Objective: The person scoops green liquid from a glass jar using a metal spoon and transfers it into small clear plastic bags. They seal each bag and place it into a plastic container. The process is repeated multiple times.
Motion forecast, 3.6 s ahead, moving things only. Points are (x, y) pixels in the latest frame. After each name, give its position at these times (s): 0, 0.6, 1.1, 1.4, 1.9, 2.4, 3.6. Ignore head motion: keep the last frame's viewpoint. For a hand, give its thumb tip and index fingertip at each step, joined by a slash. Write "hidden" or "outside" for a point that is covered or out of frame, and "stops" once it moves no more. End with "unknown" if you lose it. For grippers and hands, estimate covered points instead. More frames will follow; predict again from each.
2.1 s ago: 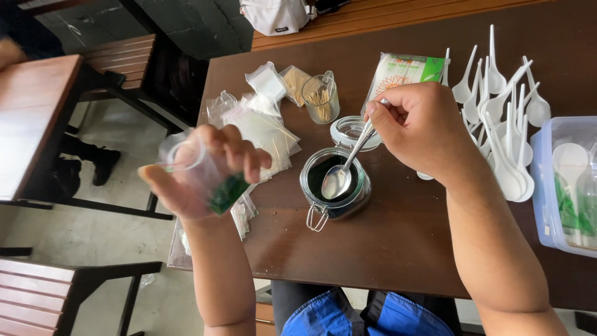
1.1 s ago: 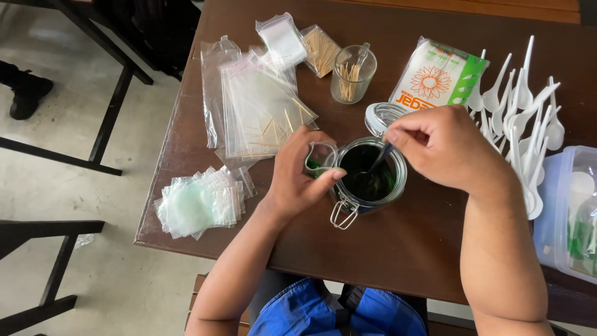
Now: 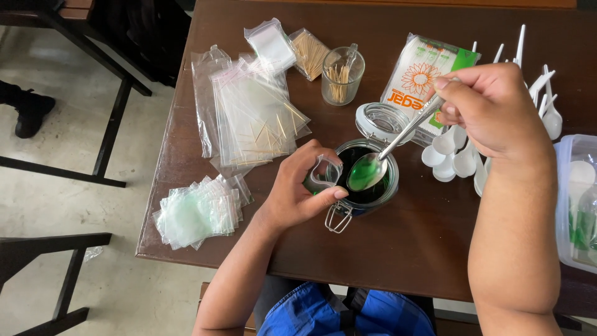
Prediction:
metal spoon: (401, 137) (408, 132) (402, 142) (381, 177) (386, 157) hidden (360, 148)
small zip bag of green liquid: (322, 175) (330, 180) (333, 180) (333, 178) (305, 146) (390, 105) (451, 130)
left hand: (345, 191)/(339, 165) (359, 197)/(341, 168) (362, 198)/(339, 162) (360, 192)/(340, 164) (329, 152)/(309, 139) (382, 100)/(382, 102) (430, 117)/(432, 122)
right hand: (437, 81)/(444, 108) (460, 74)/(448, 86) (456, 92)/(443, 119) (429, 164)/(414, 168) (417, 120)/(413, 134) (406, 144)/(409, 123) (490, 134)/(492, 117)

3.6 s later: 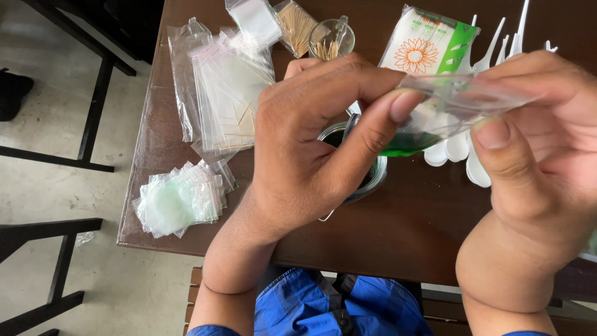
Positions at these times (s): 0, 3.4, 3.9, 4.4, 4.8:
small zip bag of green liquid: (438, 114) hidden hidden outside outside
clear plastic bag with toothpicks: hidden (210, 70) (266, 39) (476, 220) (513, 198)
left hand: (411, 99)/(416, 105) (193, 53)/(187, 61) (235, 15)/(246, 31) (491, 191)/(467, 195) (508, 206)/(479, 198)

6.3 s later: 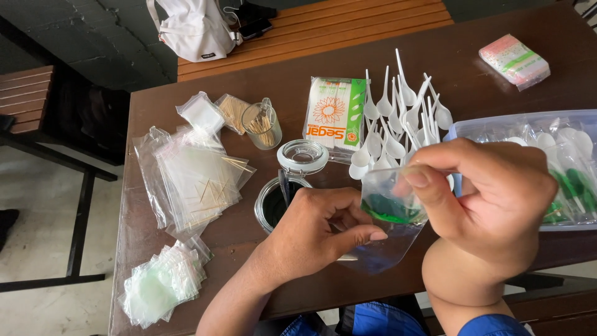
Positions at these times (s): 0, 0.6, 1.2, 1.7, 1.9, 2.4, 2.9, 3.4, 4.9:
small zip bag of green liquid: (394, 196) (384, 182) (390, 189) (387, 192) (387, 193) (379, 194) (388, 193) (363, 191) (349, 209)
clear plastic bag with toothpicks: (384, 241) (372, 238) (363, 237) (362, 239) (365, 233) (354, 237) (358, 248) (352, 240) (340, 234)
left hand: (386, 238)/(374, 229) (378, 232)/(368, 218) (371, 228)/(364, 211) (369, 233)/(363, 199) (369, 233)/(361, 188) (368, 232)/(349, 175) (369, 240)/(363, 207) (373, 228)/(388, 208) (360, 222)/(353, 186)
right hand: (416, 164)/(413, 172) (410, 146)/(407, 155) (406, 169)/(408, 157) (399, 175)/(393, 166) (399, 170)/(392, 161) (390, 179)/(392, 185) (397, 172)/(395, 179) (374, 172)/(362, 175) (365, 219)/(358, 207)

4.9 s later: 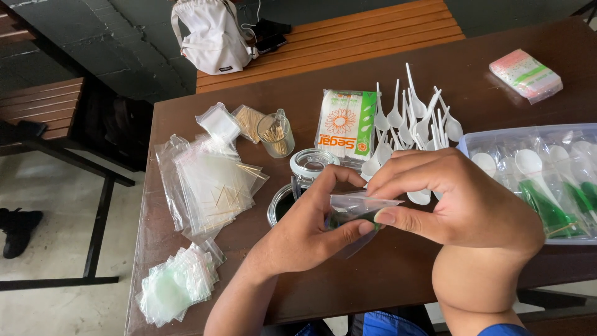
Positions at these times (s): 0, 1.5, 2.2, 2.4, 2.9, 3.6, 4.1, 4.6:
small zip bag of green liquid: (359, 211) (353, 192) (366, 204) (366, 196) (364, 206) (360, 211) (363, 199) (362, 191)
left hand: (370, 224)/(364, 190) (370, 223)/(353, 170) (355, 221)/(390, 207) (343, 214)/(388, 200) (347, 203)/(391, 206) (383, 247)/(383, 223) (372, 225)/(370, 200) (368, 230)/(378, 202)
right hand: (375, 221)/(368, 210) (363, 182)/(371, 196) (371, 199)/(373, 200) (371, 184)/(371, 201) (372, 204)/(364, 205) (368, 198)/(376, 202) (373, 183)/(384, 195) (372, 168)/(380, 195)

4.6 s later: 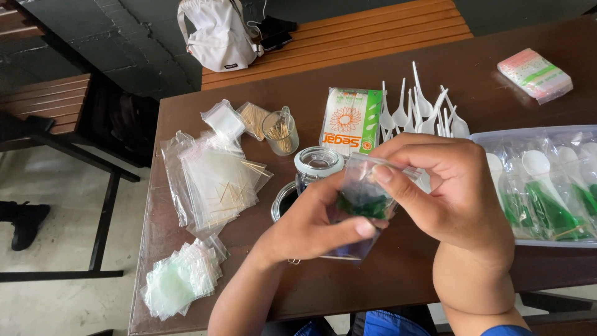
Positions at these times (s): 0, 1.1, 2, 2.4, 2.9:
small zip bag of green liquid: (368, 189) (368, 201) (365, 204) (370, 210) (366, 215)
clear plastic bag with toothpicks: (354, 229) (344, 237) (350, 234) (361, 223) (359, 227)
left hand: (374, 228)/(384, 201) (350, 209)/(392, 214) (368, 220)/(392, 226) (374, 228)/(395, 217) (373, 234)/(396, 220)
right hand: (379, 166)/(387, 193) (373, 198)/(379, 208) (385, 188)/(376, 182) (391, 184)/(386, 188) (383, 186)/(386, 191)

